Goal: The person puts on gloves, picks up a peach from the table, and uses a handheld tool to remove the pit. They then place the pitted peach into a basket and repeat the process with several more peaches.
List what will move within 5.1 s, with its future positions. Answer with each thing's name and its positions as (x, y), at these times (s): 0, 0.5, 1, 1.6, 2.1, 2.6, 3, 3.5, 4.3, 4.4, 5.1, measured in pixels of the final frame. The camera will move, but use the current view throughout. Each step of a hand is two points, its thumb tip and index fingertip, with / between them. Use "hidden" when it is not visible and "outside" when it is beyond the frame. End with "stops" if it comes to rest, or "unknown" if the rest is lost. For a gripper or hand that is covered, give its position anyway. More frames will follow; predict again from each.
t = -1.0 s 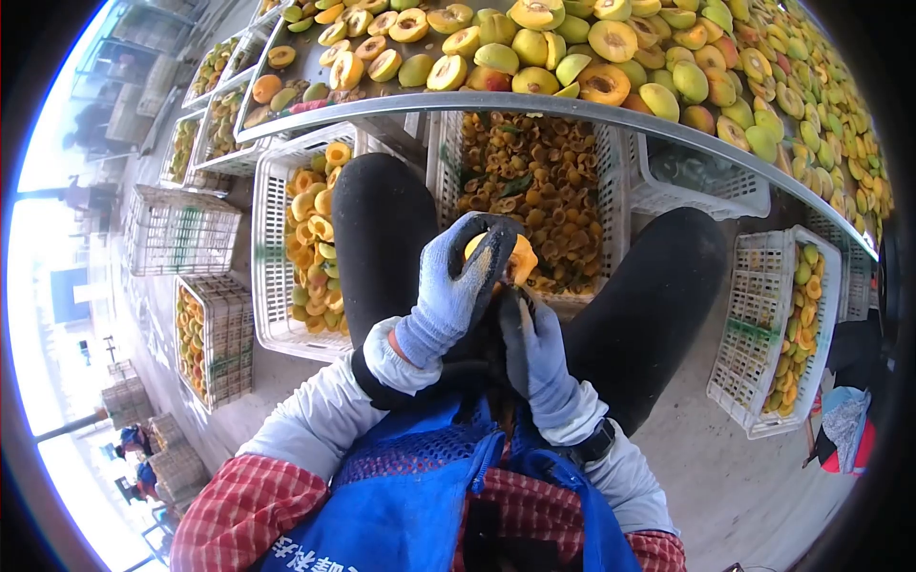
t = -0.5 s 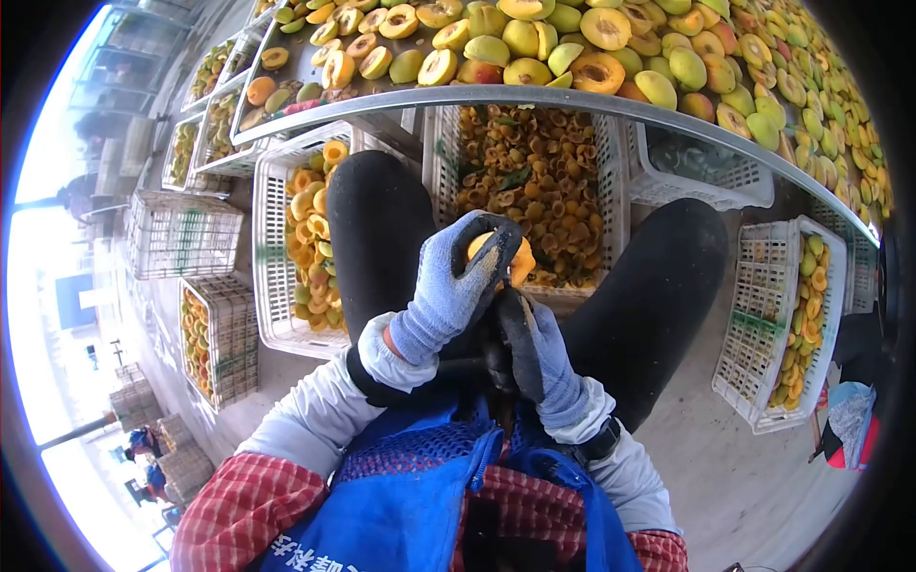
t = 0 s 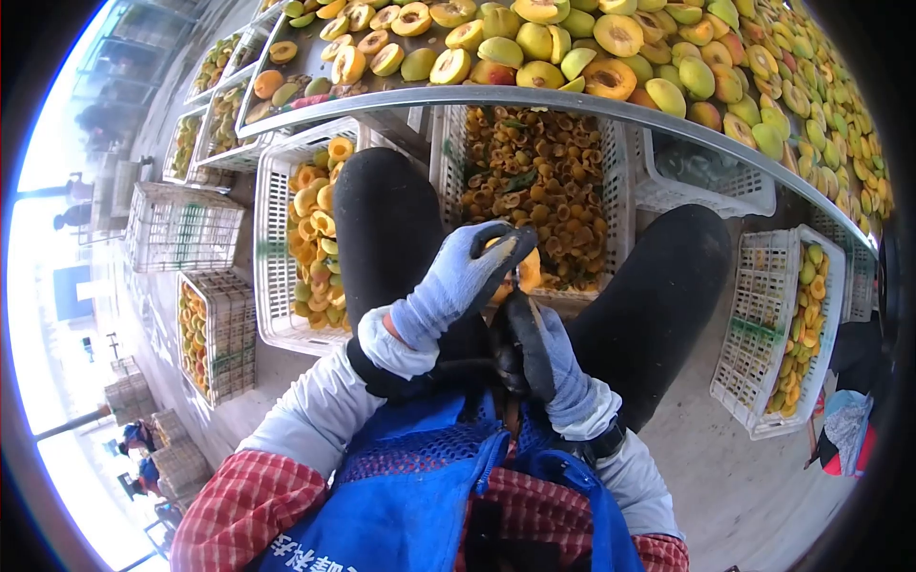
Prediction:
metal pitting tool: (514, 290) (510, 291) (515, 292) (529, 316) (518, 302) (530, 241) (547, 163) (526, 228) (514, 278) (517, 274) (526, 300)
yellow peach half: (515, 265) (511, 263) (519, 263) (519, 266) (305, 245) hidden hidden hidden hidden hidden hidden
orange-yellow peach half: (348, 66) (348, 66) (348, 66) (348, 66) (348, 66) (350, 60) (506, 147) (497, 206) (512, 247) (510, 243) (532, 267)
peach pit with flesh: hidden hidden hidden hidden hidden hidden hidden (496, 199) hidden hidden (525, 279)
left hand: (521, 246)/(524, 242) (514, 242)/(511, 237) (522, 245)/(518, 245) (505, 233)/(525, 243) (275, 231)/(269, 229) (365, 74)/(337, 49) (477, 172)/(514, 129) (475, 177)/(496, 172) (531, 233)/(529, 222) (528, 228)/(521, 218) (543, 238)/(555, 246)
right hand: (512, 301)/(496, 327) (503, 305)/(495, 302) (511, 298)/(498, 326) (551, 303)/(519, 367) (533, 291)/(504, 343) (537, 248)/(507, 265) (548, 179)/(517, 202) (528, 240)/(526, 250) (519, 291)/(509, 289) (517, 284)/(501, 295) (544, 287)/(520, 342)

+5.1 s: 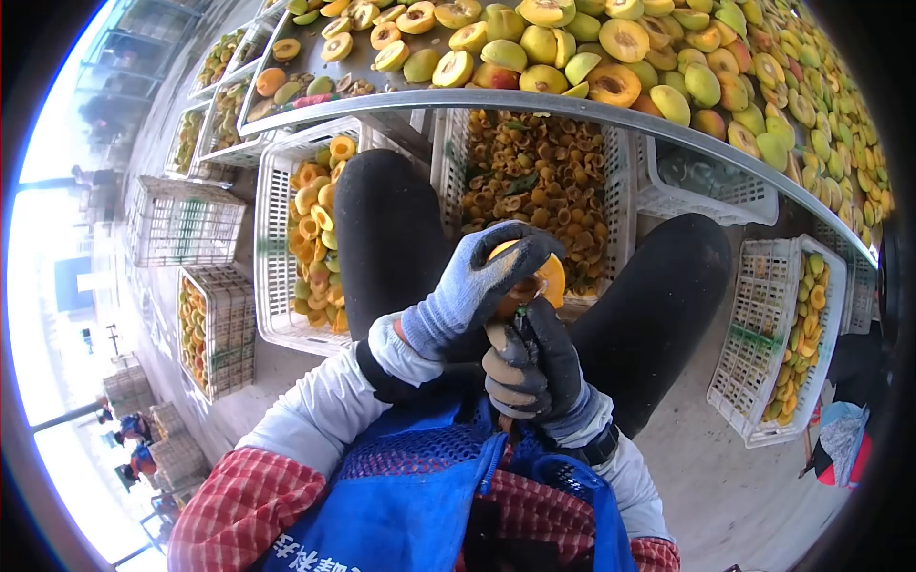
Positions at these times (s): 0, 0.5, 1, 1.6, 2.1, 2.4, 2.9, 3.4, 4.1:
metal pitting tool: (522, 310) (525, 314) (538, 307) (539, 254) (529, 195) (504, 253) (498, 287) (535, 264) (545, 211)
orange-yellow peach half: (530, 276) (538, 281) (368, 226) hidden hidden hidden hidden hidden hidden
yellow peach half: (391, 56) (391, 56) (391, 56) (397, 45) (450, 178) (482, 219) (496, 265) (330, 194) hidden
peach pit with flesh: (522, 289) (523, 291) (539, 279) (540, 232) (560, 190) hidden hidden hidden hidden
left hand: (540, 249)/(554, 256) (537, 247)/(552, 252) (335, 202)/(347, 188) (404, 51)/(394, 32) (452, 172)/(455, 159) (475, 188)/(491, 188) (495, 229)/(511, 234) (321, 168)/(346, 167) (444, 71)/(428, 39)
right hand: (541, 297)/(515, 352) (546, 301)/(519, 354) (559, 297)/(532, 344) (557, 251)/(527, 284) (536, 201)/(504, 236) (501, 269)/(500, 250) (514, 289)/(484, 342) (555, 263)/(537, 308) (559, 219)/(522, 249)

